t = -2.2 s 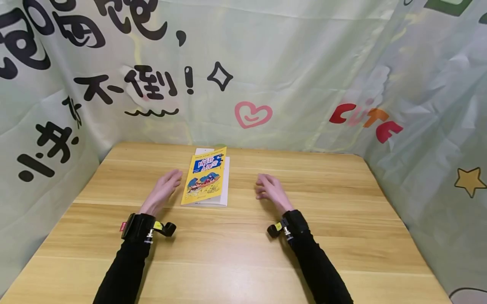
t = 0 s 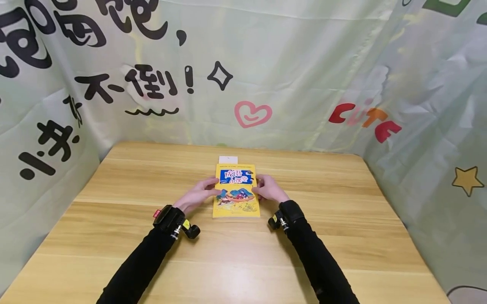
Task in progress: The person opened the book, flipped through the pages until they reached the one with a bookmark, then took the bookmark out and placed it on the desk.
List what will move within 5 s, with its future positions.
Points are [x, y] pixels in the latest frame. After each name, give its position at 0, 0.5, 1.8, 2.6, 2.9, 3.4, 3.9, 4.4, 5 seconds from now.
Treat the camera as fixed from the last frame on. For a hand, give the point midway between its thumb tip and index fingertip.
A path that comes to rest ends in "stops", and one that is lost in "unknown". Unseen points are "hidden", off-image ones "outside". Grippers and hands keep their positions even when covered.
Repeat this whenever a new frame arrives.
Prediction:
yellow paperback book: [236, 191] [249, 200] [253, 213] stops
green and white bookmark: [228, 160] [242, 167] [247, 176] stops
left hand: [222, 187] [234, 196] [243, 212] [250, 236] [249, 237] [249, 236] [250, 238] [252, 239] [254, 235]
right hand: [257, 183] [269, 194] [277, 207] [266, 234] [267, 240] [266, 240] [269, 242] [271, 242] [266, 233]

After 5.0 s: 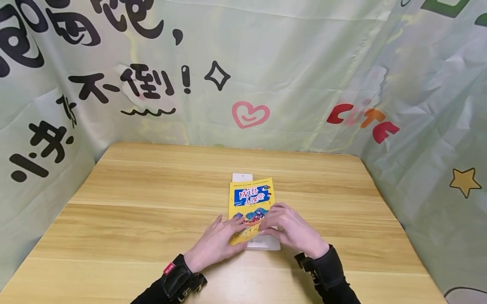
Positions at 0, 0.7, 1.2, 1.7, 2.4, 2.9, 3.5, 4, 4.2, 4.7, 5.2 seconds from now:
yellow paperback book: [253, 215] [252, 213] [252, 213] [252, 214] [240, 210] [233, 209] [233, 210] [230, 212] stops
left hand: [252, 236] [248, 236] [249, 233] [242, 229] [216, 211] [226, 219] [237, 228] [237, 232] [237, 234] [239, 235] [241, 236]
right hand: [264, 234] [259, 228] [263, 214] [248, 210] [232, 228] [245, 237] [253, 240] [257, 242] [261, 243] [275, 238] [274, 230]

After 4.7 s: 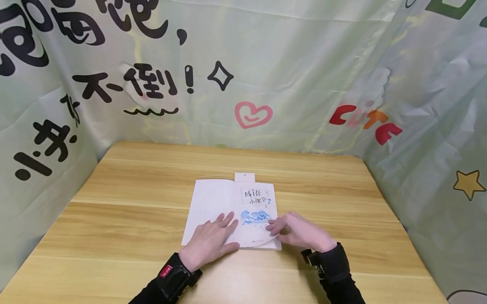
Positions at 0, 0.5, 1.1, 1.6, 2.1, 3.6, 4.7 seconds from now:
left hand: [241, 235] [243, 236] [247, 238] [248, 233] [239, 214] [221, 218] [244, 240]
right hand: [277, 239] [276, 230] [277, 221] [269, 215] [254, 213] [246, 243] [259, 243]

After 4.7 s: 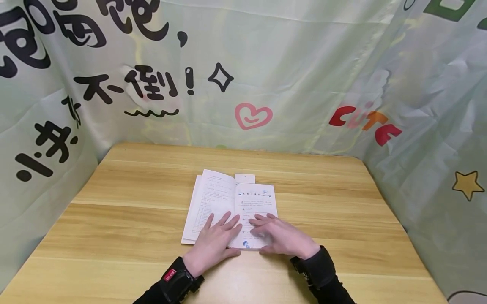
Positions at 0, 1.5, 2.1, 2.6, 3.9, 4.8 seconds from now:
left hand: [244, 241] [244, 234] [240, 221] [228, 203] [239, 230] [243, 236]
right hand: [259, 244] [267, 208] [248, 214] [237, 229] [257, 241] [265, 246]

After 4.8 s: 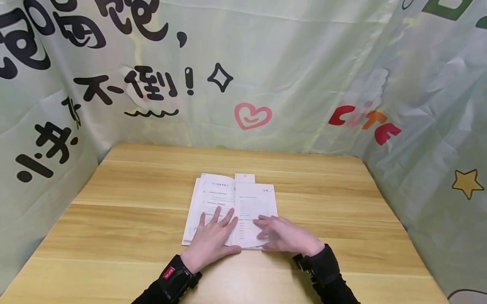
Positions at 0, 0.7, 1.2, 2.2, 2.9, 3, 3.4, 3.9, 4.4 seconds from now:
left hand: [243, 236] [245, 237] [245, 236] [233, 216] [216, 211] [217, 213] [226, 223] [244, 234] [245, 238]
right hand: [265, 246] [271, 238] [266, 226] [242, 212] [230, 231] [232, 230] [243, 233] [257, 239] [259, 241]

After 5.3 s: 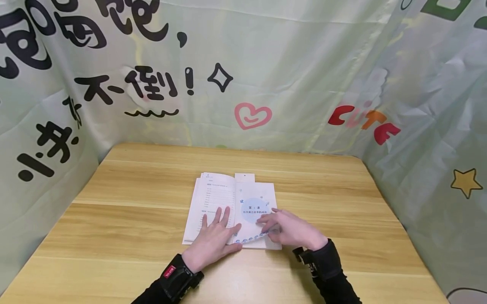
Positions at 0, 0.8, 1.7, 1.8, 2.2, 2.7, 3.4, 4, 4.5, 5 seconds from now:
green and white bookmark: [245, 178] [245, 178] [245, 178] [245, 178] [245, 178] [245, 178] [245, 178] [244, 201] [248, 201] [263, 199]
left hand: [245, 237] [242, 229] [222, 208] [220, 209] [225, 219] [238, 222] [237, 222] unknown
right hand: [271, 238] [263, 209] [233, 227] [233, 229] [237, 232] [248, 213] [260, 189] [255, 194] [260, 194] [275, 193]

